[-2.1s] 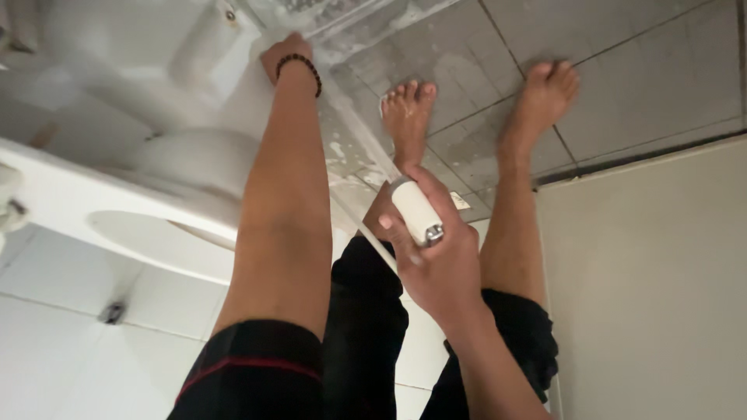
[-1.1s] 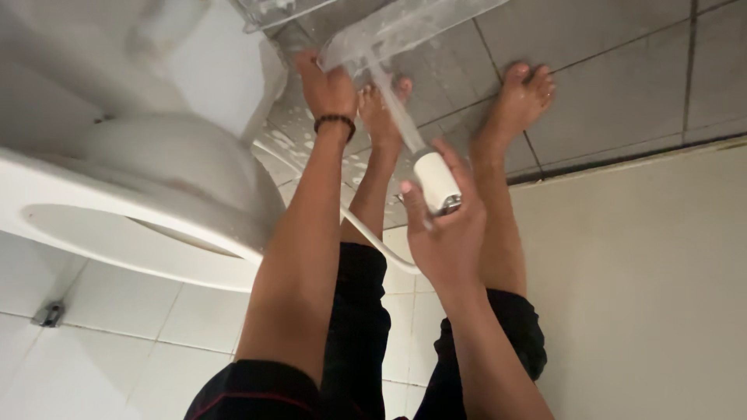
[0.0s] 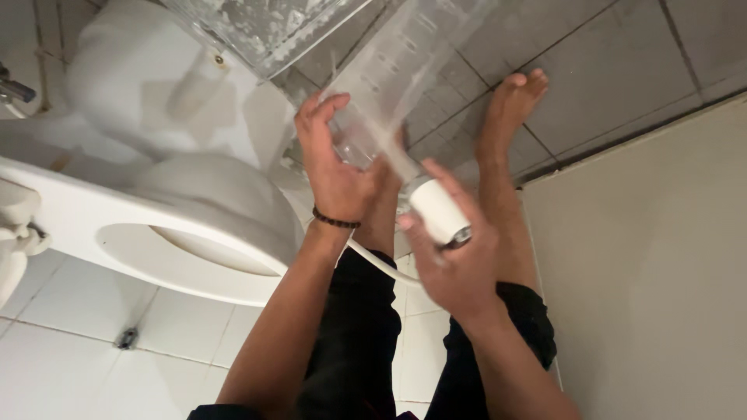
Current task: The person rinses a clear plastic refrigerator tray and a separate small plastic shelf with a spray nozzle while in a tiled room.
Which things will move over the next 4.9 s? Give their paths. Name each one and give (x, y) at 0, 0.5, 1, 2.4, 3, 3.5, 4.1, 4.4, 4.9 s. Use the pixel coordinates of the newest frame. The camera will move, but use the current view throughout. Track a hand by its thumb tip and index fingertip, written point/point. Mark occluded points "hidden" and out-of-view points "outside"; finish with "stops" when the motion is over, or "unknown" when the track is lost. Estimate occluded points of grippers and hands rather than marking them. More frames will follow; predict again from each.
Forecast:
white spray nozzle: (438, 211) (415, 236) (412, 222) (557, 186) (556, 209) (533, 222) (531, 255) (447, 271) (495, 263)
small slotted clear plastic shelf: (403, 64) (425, 68) (409, 64) (372, 80) (415, 136) (414, 135) (487, 157) (483, 172) (416, 165)
left hand: (380, 142)/(339, 97) (372, 131)/(347, 80) (371, 136)/(327, 74) (261, 103)/(283, 56) (348, 206)/(378, 193) (329, 221)/(345, 219) (404, 208)/(413, 212) (421, 221)/(425, 217) (369, 145)/(353, 144)
right hand: (405, 214)/(433, 167) (379, 241)/(405, 189) (386, 226)/(411, 180) (535, 178)/(565, 162) (528, 206)/(559, 188) (503, 220)/(532, 196) (503, 252)/(527, 229) (435, 279)/(457, 247) (492, 253)/(495, 237)

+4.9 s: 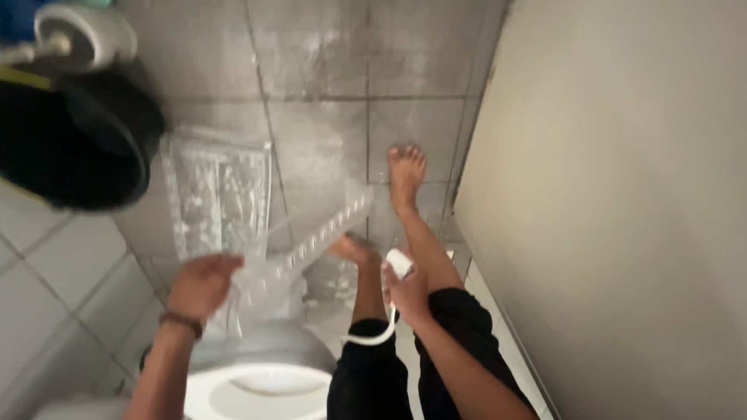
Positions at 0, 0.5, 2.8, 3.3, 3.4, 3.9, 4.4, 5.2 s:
white spray nozzle: (398, 264) (386, 254) (361, 259) (370, 252) (384, 237) (372, 254) (372, 264) (318, 254)
small slotted clear plastic shelf: (303, 249) (358, 223) hidden hidden hidden outside stops
large clear plastic refrigerator tray: (219, 198) (219, 198) (219, 198) (219, 198) (219, 198) (219, 198) (219, 198) (249, 219)
left hand: (233, 262)/(236, 266) (281, 257)/(290, 270) unknown
right hand: (383, 260)/(390, 249) (371, 255)/(376, 241) (337, 263)/(342, 242) (346, 251)/(348, 231) (354, 229)/(359, 210) (352, 256)/(351, 232) (360, 281)/(355, 250) (299, 271)/(312, 236)

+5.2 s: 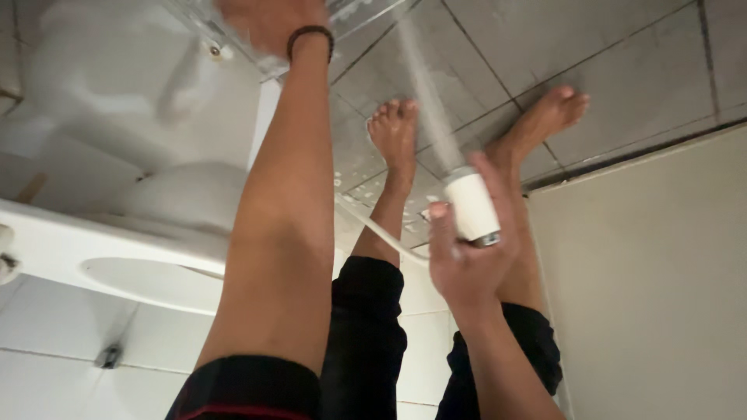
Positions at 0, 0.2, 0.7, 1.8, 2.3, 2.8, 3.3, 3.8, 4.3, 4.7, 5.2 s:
white spray nozzle: (472, 207) (438, 213) (395, 207) (487, 216) (645, 252) (633, 297) (634, 256) (444, 231) (423, 215) (451, 318) (432, 338)
large clear plastic refrigerator tray: outside (334, 14) (298, 25) (338, 27) (301, 166) hidden hidden (353, 181) (355, 205) hidden (468, 269)
right hand: (428, 206)/(470, 164) (399, 210)/(436, 168) (360, 210)/(385, 168) (444, 210)/(500, 162) (609, 224)/(682, 196) (591, 281)/(650, 236) (585, 239)/(612, 203) (401, 246)/(413, 189) (380, 229)/(398, 171) (411, 326)/(438, 267) (396, 341)/(426, 289)

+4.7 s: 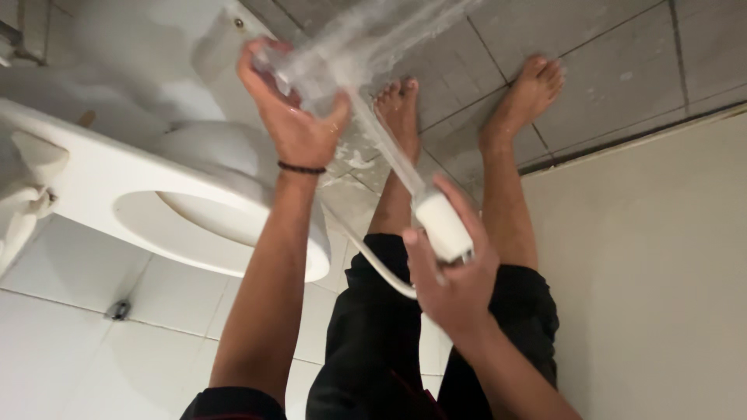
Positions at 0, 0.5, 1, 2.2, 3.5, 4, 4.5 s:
white spray nozzle: (442, 225) (425, 250) (389, 220) (388, 241) (606, 244) (611, 233) (613, 233)
large clear plastic refrigerator tray: (379, 35) (496, 78) (506, 74) (416, 95) (415, 59) (413, 44) (420, 57)
left hand: (346, 87)/(264, 45) (374, 134)/(352, 135) (378, 130)/(351, 105) (402, 129)/(308, 91) (327, 133)/(293, 107) (312, 127)/(269, 83) (303, 98)/(267, 41)
right hand: (408, 232)/(431, 184) (394, 253)/(420, 209) (358, 228)/(382, 186) (360, 243)/(388, 203) (585, 225)/(616, 202) (595, 217)/(616, 194) (596, 218)/(617, 197)

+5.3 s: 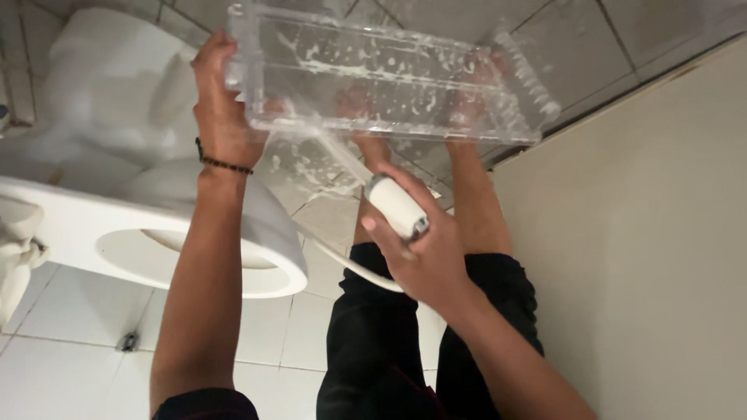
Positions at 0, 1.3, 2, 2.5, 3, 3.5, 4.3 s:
white spray nozzle: (397, 207) (400, 189) (539, 192) (492, 201) (392, 227) (443, 221) (493, 196)
large clear plastic refrigerator tray: (385, 77) (377, 86) (370, 90) (364, 98) (372, 102) (380, 106) (363, 155)
left hand: (286, 100)/(233, 47) (290, 134)/(239, 38) (272, 152)/(250, 67) (283, 139)/(250, 73) (307, 135)/(263, 86) (301, 158)/(278, 90) (338, 274)/(275, 243)
right hand: (368, 217)/(386, 165) (368, 192)/(399, 146) (519, 180)/(538, 166) (466, 198)/(473, 199) (365, 236)/(387, 198) (423, 218)/(444, 201) (466, 192)/(496, 168)

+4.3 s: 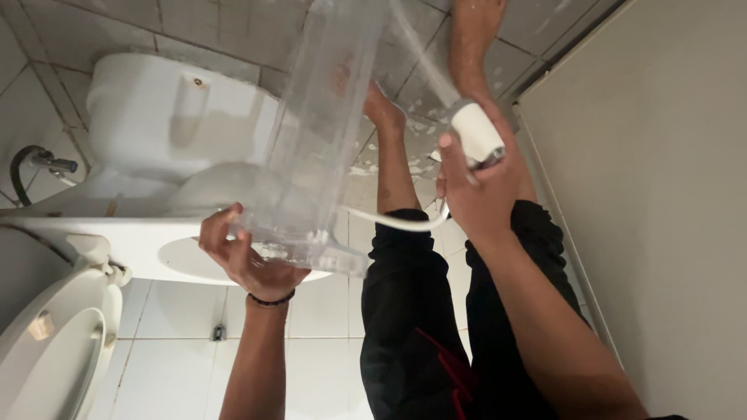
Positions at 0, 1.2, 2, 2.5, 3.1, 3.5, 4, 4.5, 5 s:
white spray nozzle: (476, 133) (467, 125) (519, 139) (508, 166) (512, 193) (523, 190) (498, 167) (479, 152) (478, 133)
large clear plastic refrigerator tray: (321, 123) (323, 122) (222, 107) (232, 96) (259, 58) (279, 78) (265, 62) (277, 72) (285, 58)
left hand: (329, 247)/(248, 228) (299, 214)/(311, 213) (143, 210)/(124, 170) (126, 193)/(112, 115) (219, 190)/(254, 181) (196, 186)/(208, 165) (197, 185)/(225, 170) (215, 184)/(243, 181) (241, 171)/(266, 187)
right hand: (443, 136)/(476, 101) (433, 136)/(453, 102) (490, 137)/(505, 111) (480, 172)/(484, 129) (483, 203)/(498, 148) (491, 189)/(509, 138) (466, 166)/(490, 120) (443, 146)/(485, 104) (445, 127)/(483, 91)

